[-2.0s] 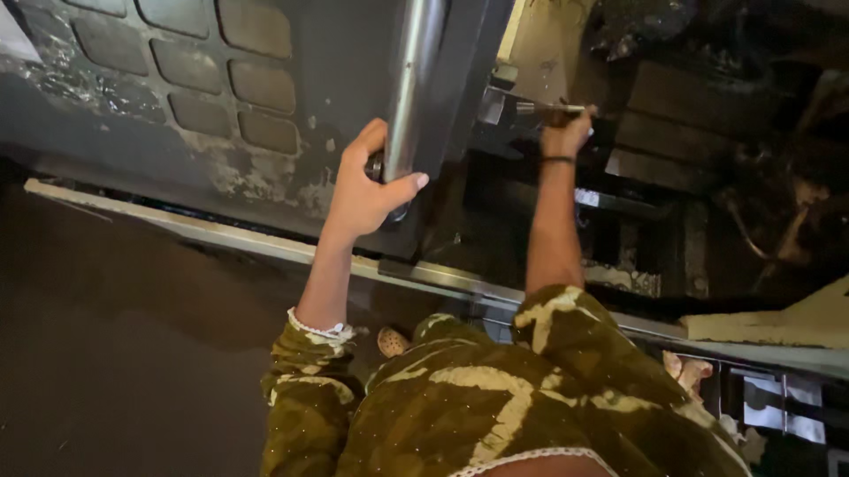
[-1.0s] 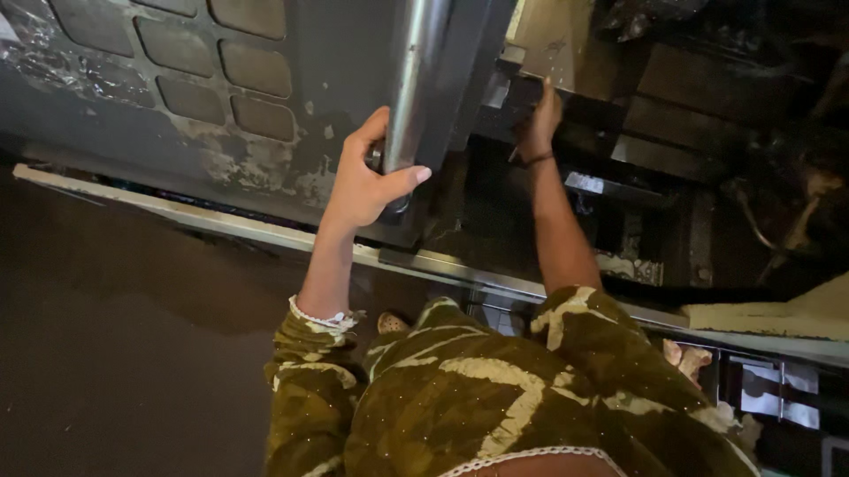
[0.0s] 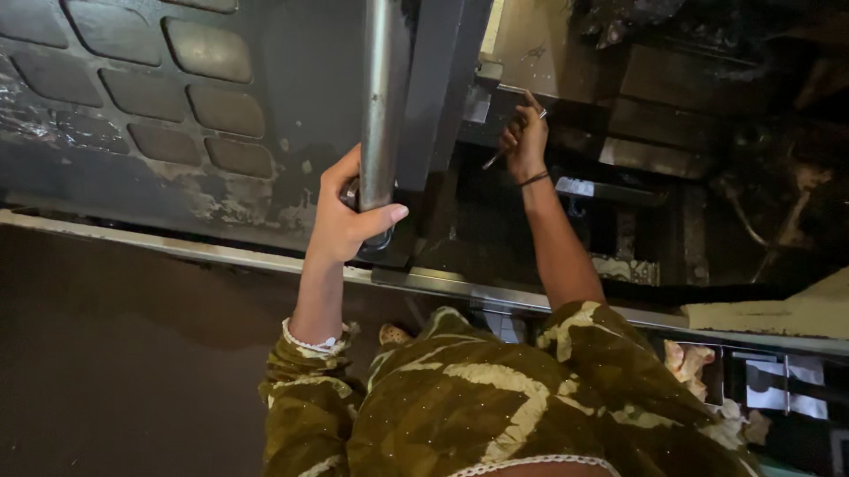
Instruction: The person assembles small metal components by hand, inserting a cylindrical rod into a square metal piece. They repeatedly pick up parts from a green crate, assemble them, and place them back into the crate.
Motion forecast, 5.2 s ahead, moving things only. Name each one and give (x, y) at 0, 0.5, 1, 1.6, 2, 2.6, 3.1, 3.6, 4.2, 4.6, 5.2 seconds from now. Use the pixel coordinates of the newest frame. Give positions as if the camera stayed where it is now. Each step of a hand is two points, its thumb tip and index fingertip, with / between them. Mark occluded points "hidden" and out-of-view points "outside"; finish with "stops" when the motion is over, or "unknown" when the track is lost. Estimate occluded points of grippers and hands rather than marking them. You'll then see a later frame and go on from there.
grey sliding machine door with steel handle: (225, 133) (218, 97) (246, 86) (446, 149) (477, 169) (502, 183) stops
square metal block: (350, 195) (340, 195) (495, 246) (840, 273) outside outside outside outside outside outside outside
machined steel rod: (512, 142) (540, 139) (813, 363) outside outside outside outside outside outside stops
left hand: (400, 212)/(391, 175) (384, 214)/(373, 173) (548, 254)/(523, 211) outside outside outside outside outside outside outside outside
right hand: (520, 108)/(524, 88) (528, 145)/(531, 125) (801, 342)/(806, 335) outside outside outside outside outside outside stops

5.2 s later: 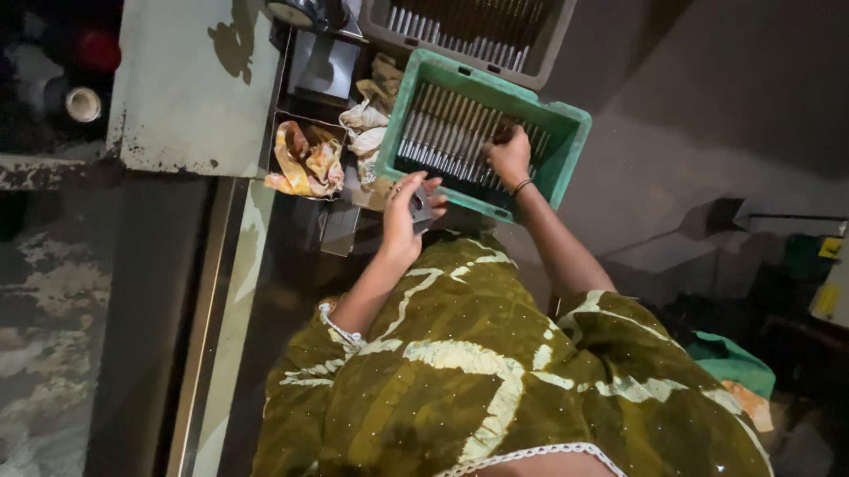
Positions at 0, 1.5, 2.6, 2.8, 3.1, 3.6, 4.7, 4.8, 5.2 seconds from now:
square metal block: (421, 209) (330, 247) (339, 248) (334, 246) (324, 247) (319, 261) (321, 275) (322, 276) (292, 262)
machined steel rod: (497, 138) (332, 156) (333, 223) (337, 235) (325, 236) (327, 242) (346, 244) (346, 245) (340, 232)
left hand: (415, 179)/(424, 175) (286, 236)/(330, 220) (357, 239)/(339, 222) (357, 248)/(332, 221) (356, 249)/(316, 217) (355, 263)/(309, 227) (356, 277)/(322, 245) (355, 277)/(324, 246) (323, 265)/(285, 234)
right hand: (486, 145)/(501, 124) (336, 175)/(332, 162) (339, 233)/(349, 237) (347, 243)/(339, 233) (340, 238)/(325, 229) (343, 234)/(339, 228) (354, 262)/(371, 247) (353, 267)/(368, 250) (336, 246)/(358, 244)

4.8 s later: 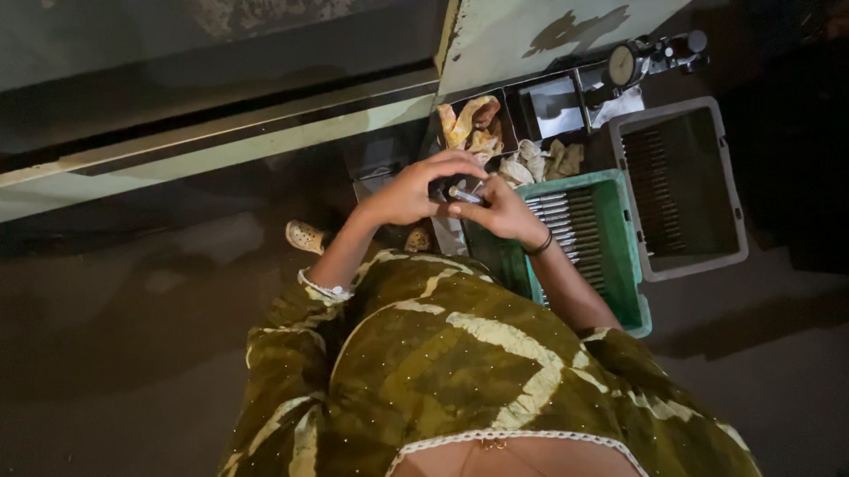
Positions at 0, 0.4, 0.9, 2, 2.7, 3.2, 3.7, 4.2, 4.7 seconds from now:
square metal block: (451, 188) (436, 158) (431, 149) (428, 164) (440, 168) (446, 171) (440, 174) (441, 161) (447, 158)
machined steel rod: (467, 196) (474, 185) (443, 182) (468, 186) (460, 158) (455, 164) (451, 170) (450, 147) (457, 150)
left hand: (462, 217)/(483, 176) (443, 186)/(461, 140) (420, 119)/(436, 122) (444, 153)/(452, 146) (458, 193)/(471, 143) (461, 202)/(475, 152) (452, 205)/(471, 151) (461, 185)/(465, 147) (459, 187)/(474, 135)
right hand: (453, 212)/(470, 217) (461, 188)/(469, 206) (430, 190)/(430, 166) (449, 187)/(454, 163) (475, 178)/(476, 158) (479, 177)/(484, 171) (472, 180)/(474, 177) (471, 160)/(477, 160) (479, 151)/(480, 169)

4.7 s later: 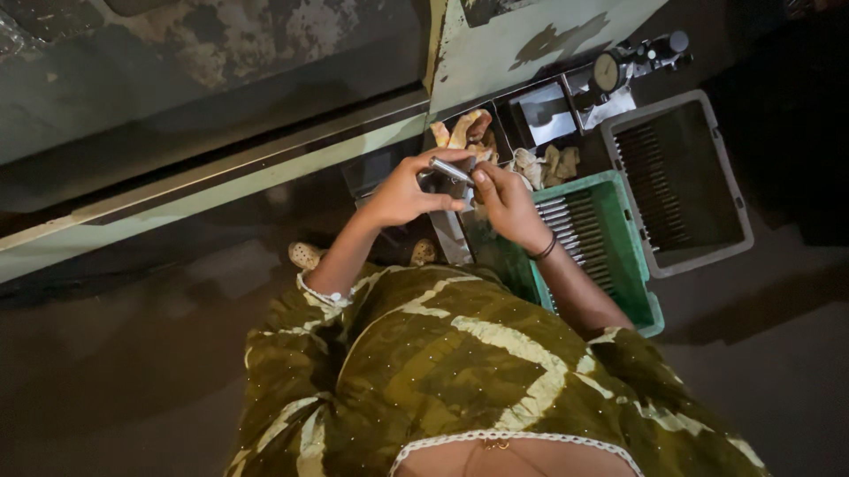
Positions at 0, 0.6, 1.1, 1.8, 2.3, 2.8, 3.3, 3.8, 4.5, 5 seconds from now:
square metal block: (444, 182) (443, 178) (463, 200) (517, 218) (548, 247) (556, 260) (563, 239) (561, 232) (557, 227) (550, 228)
machined steel rod: (454, 172) (450, 170) (471, 198) (519, 224) (552, 252) (565, 269) (607, 274) (568, 285) hidden hidden
left hand: (459, 209)/(468, 157) (461, 210)/(469, 156) (475, 230)/(499, 185) (510, 243)/(550, 219) (536, 266)/(576, 252) (541, 284)/(582, 276) (562, 262)/(583, 239) (564, 256)/(581, 232) (564, 240)/(572, 221) (561, 235)/(563, 220)
right hand: (474, 172)/(477, 188) (471, 175)/(472, 182) (476, 211)/(476, 217) (510, 236)/(501, 246) (544, 263)/(532, 271) (554, 278)/(553, 296) (599, 279)/(586, 278) (562, 279)/(576, 279) (662, 217)/(660, 198) (631, 218)/(629, 218)

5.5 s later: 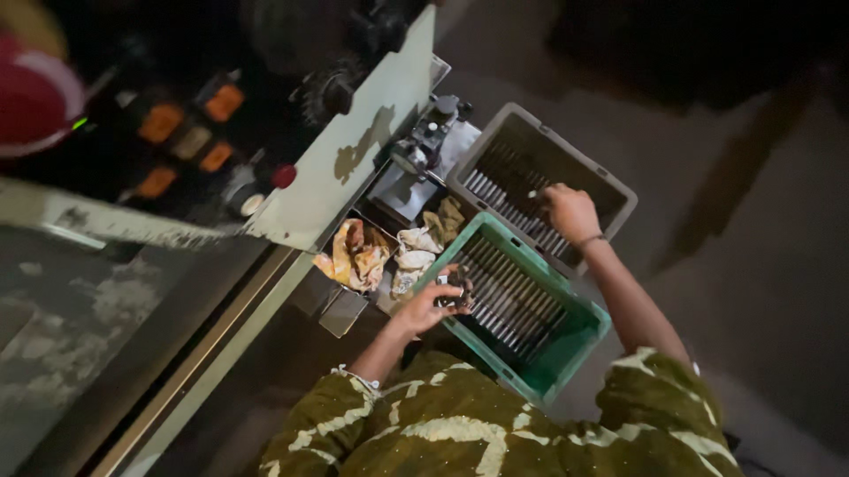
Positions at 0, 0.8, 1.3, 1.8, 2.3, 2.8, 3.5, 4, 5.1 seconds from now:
square metal block: (455, 290) (308, 426) outside outside outside outside outside outside outside
dark steel rod with shiny tip: (540, 195) (288, 394) outside outside outside outside outside outside outside
left hand: (456, 291)/(463, 268) (300, 414)/(305, 412) outside outside outside outside outside outside outside
right hand: (544, 208)/(543, 199) (278, 404)/(272, 402) outside outside outside outside outside outside outside

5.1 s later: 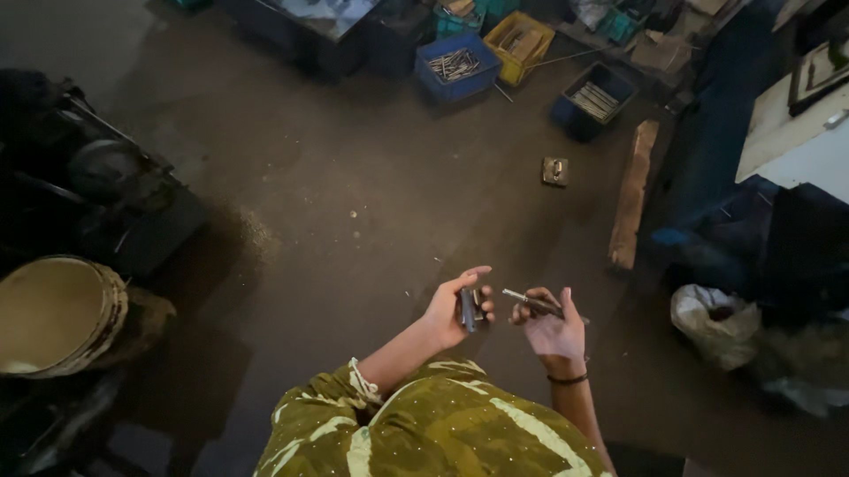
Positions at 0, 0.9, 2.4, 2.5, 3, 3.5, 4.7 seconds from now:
square metal block: (471, 309) (349, 224) (186, 100) (188, 99) (206, 135) (209, 160) (172, 261)
dark steel rod with shiny tip: (540, 305) (402, 200) (207, 62) (205, 63) (182, 88) (183, 112) (148, 201)
left hand: (471, 278)/(484, 273) (366, 194)/(365, 212) (194, 85)/(208, 95) (193, 88)/(206, 95) (183, 122)/(197, 124) (185, 147)/(202, 152) (153, 243)/(177, 246)
right hand: (569, 289)/(531, 296) (423, 182)/(395, 198) (194, 42)/(193, 69) (190, 40)/(191, 67) (161, 63)/(174, 89) (153, 88)/(178, 121) (108, 168)/(144, 220)

